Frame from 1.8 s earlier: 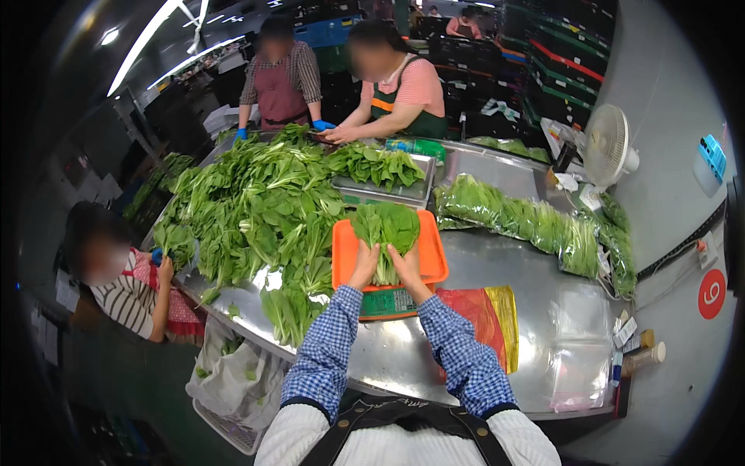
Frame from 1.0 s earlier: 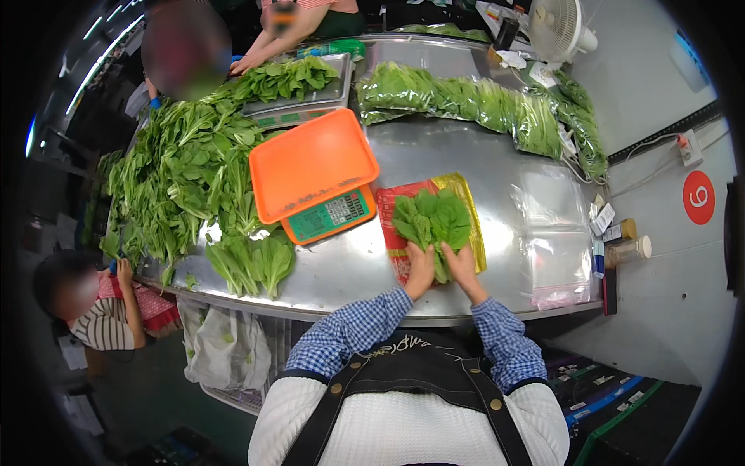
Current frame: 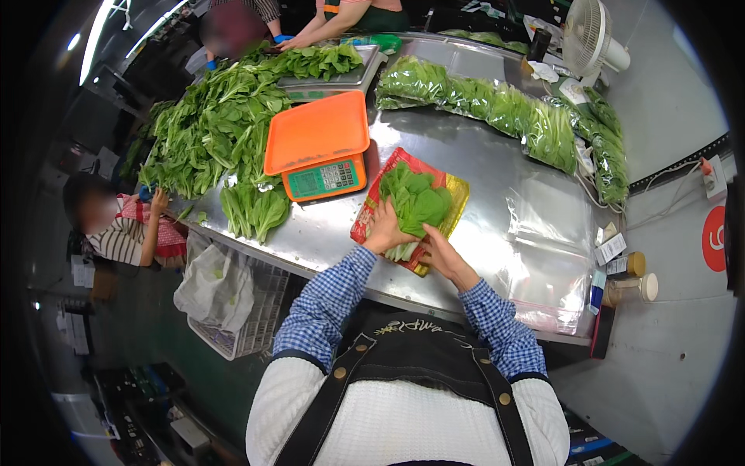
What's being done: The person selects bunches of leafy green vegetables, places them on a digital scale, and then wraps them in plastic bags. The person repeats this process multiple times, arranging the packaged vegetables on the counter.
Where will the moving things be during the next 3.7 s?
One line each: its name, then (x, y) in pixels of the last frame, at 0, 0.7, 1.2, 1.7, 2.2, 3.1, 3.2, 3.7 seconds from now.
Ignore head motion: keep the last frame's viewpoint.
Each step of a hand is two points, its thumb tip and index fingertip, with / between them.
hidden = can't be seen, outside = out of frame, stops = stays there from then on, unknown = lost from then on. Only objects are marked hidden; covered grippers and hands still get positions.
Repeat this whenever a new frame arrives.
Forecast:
bunch of leafy greens: (413, 205) (417, 203) (406, 201) (407, 203) (404, 208) (396, 205) stops
left hand: (419, 243)/(388, 195) (414, 239)/(388, 194) (386, 229)/(399, 197) (394, 226)/(399, 190) (398, 199)/(398, 192) (383, 195)/(384, 201) (381, 194)/(383, 199) (397, 198)/(393, 201)
right hand: (425, 223)/(415, 223) (445, 238)/(440, 228) (405, 222)/(392, 214) (404, 216)/(398, 196) (404, 219)/(399, 198) (404, 223)/(401, 202) (405, 223)/(402, 202) (408, 222)/(407, 202)

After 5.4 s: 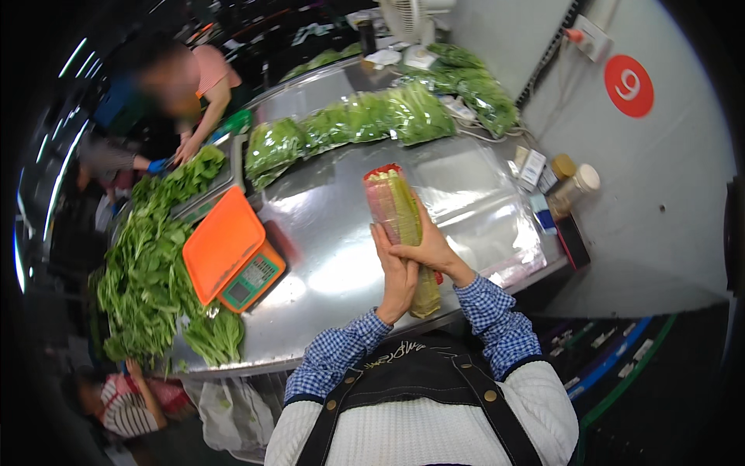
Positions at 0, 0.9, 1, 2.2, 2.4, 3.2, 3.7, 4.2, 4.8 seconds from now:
bunch of leafy greens: (398, 221) (510, 272) (505, 273) (369, 257) (348, 249) (356, 242) (348, 229) (315, 247) (306, 245)
red and yellow plastic sheet: (400, 233) (509, 287) (506, 288) (384, 271) (360, 264) (365, 257) (354, 246) (328, 257) (323, 256)
clear plastic bag: (503, 242) (499, 253) (497, 250) (352, 250) (332, 242) (336, 231) (330, 223) (304, 240) (294, 240)
left hand: (416, 255)/(380, 227) (479, 244)/(481, 241) (479, 241)/(480, 239) (375, 247)/(371, 238) (365, 245)/(361, 237) (361, 263)/(340, 244) (350, 261)/(339, 250) (370, 295)/(368, 289) (345, 248)/(340, 234)
right hand: (394, 249)/(413, 192) (503, 293)/(530, 255) (497, 295)/(521, 253) (371, 273)/(365, 238) (357, 255)/(357, 232) (351, 255)/(351, 217) (337, 239)/(346, 204) (317, 256)/(308, 225) (311, 260)/(300, 235)

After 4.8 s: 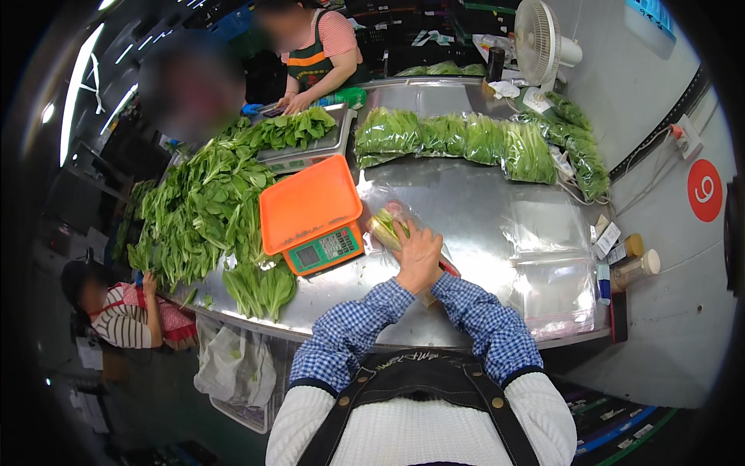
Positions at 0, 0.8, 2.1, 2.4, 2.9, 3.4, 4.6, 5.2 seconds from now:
bunch of leafy greens: (396, 236) (442, 257) (436, 217) (447, 249) (453, 252) (459, 230) stops
red and yellow plastic sheet: (411, 253) (459, 267) (421, 227) (435, 255) (442, 238) (625, 186) (577, 269) (577, 269)
clear plastic bag: (392, 227) (437, 257) (427, 230) (438, 268) (450, 258) (463, 219) stops
left hand: (436, 253)/(437, 238) (507, 257)/(508, 243) (418, 244)/(408, 204) (438, 278)/(442, 237) (437, 272)/(429, 217) (432, 294)/(436, 265) (376, 410)/(414, 409) (386, 413)/(421, 405)
right hand: (394, 252)/(394, 225) (424, 263)/(425, 245) (440, 239)/(433, 236) (452, 264)/(448, 260) (472, 226)/(472, 225) (611, 247)/(613, 243) (453, 321)/(432, 312) (428, 326)/(412, 320)

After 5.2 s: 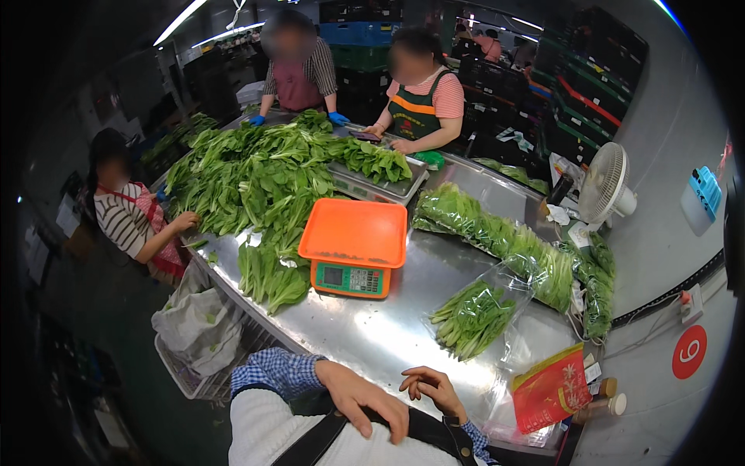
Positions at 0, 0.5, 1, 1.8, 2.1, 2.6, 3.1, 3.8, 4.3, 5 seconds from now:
bunch of leafy greens: (471, 318) (471, 318) (471, 318) (470, 322) (474, 316) (445, 312) (443, 308) (429, 321) (473, 261) (452, 291)
clear plastic bag: (481, 309) (481, 309) (481, 309) (481, 312) (485, 302) (451, 300) (450, 295) (437, 312) (478, 258) (443, 312)
left hand: (366, 437)/(394, 443) (358, 442)/(399, 454) (355, 437)/(392, 447) (485, 273)/(485, 277) (458, 265)/(462, 270) (408, 279)/(410, 285) (414, 275)/(420, 275) (394, 297)/(398, 298) (407, 245)/(431, 263) (395, 333)/(394, 333)
right hand: (416, 383)/(404, 373) (411, 381)/(401, 371) (487, 342)/(482, 337) (520, 310)/(515, 310) (527, 318)/(520, 318) (499, 307)/(491, 307) (505, 305)/(500, 305) (506, 316)/(498, 321) (539, 292)/(525, 296) (457, 344)/(460, 343)

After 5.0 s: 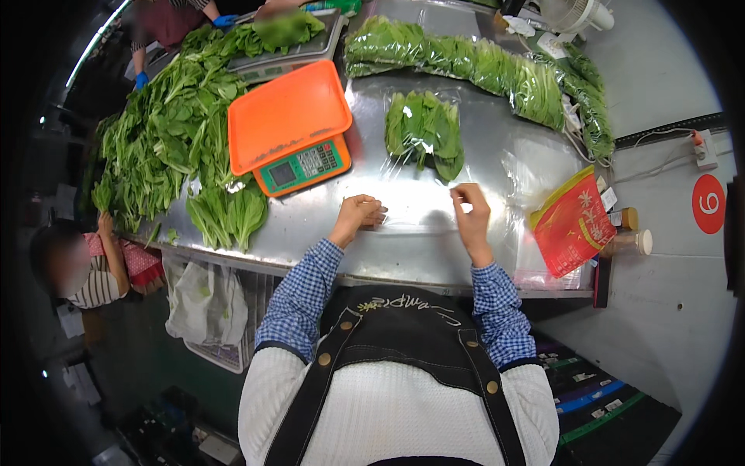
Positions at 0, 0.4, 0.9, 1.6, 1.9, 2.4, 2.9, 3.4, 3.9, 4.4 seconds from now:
bunch of leafy greens: (424, 133) (421, 133) (422, 132) (424, 133) (421, 137) (421, 135) (427, 172) (431, 168) stops
clear plastic bag: (423, 160) (421, 160) (422, 159) (424, 160) (418, 162) (418, 157) (427, 177) (431, 173) (426, 171) (425, 167)
left hand: (379, 203)/(378, 204) (383, 213)/(383, 219) (388, 213)/(388, 216) (383, 211)/(382, 214) (361, 209)/(359, 202) (378, 185)/(379, 178) (363, 188)/(366, 189) (419, 215)/(421, 203) (388, 182)/(387, 177) (391, 156)/(398, 159)
right hand: (453, 194)/(456, 192) (386, 233)/(388, 225) (400, 238)/(407, 233) (444, 300)/(446, 293) (465, 333)/(461, 335) (454, 204)/(453, 197) (485, 200)/(481, 203) (486, 200)/(483, 202) (470, 205)/(467, 194) (480, 168)/(465, 163)

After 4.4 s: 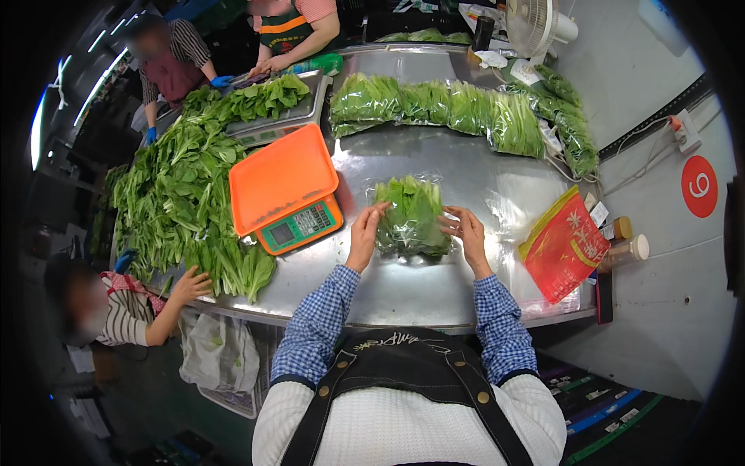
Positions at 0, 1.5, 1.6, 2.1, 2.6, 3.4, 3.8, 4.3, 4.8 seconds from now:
bunch of leafy greens: (411, 217) (405, 202) (402, 202) (407, 192) (415, 227) (427, 98) stops
red and yellow plastic sheet: (563, 246) (563, 246) (563, 246) (563, 246) (563, 246) (563, 246) (572, 250) (459, 239) (451, 243)
clear plastic bag: (411, 218) (405, 202) (402, 202) (407, 192) (415, 227) (427, 98) stops
left hand: (377, 211)/(385, 213) (372, 196)/(370, 202) (373, 197)/(369, 202) (392, 174)/(388, 174) (384, 231)/(373, 218) (391, 263)/(391, 247) (392, 259)/(391, 243) (326, 273)/(315, 259) (233, 279)/(195, 276)
right hand: (464, 211)/(449, 208) (433, 181)/(440, 180) (417, 191)/(428, 178) (416, 168)/(406, 167) (440, 240)/(453, 219) (457, 117)/(469, 111) (536, 225)/(561, 214) (426, 243)/(432, 213) (330, 271)/(324, 254)

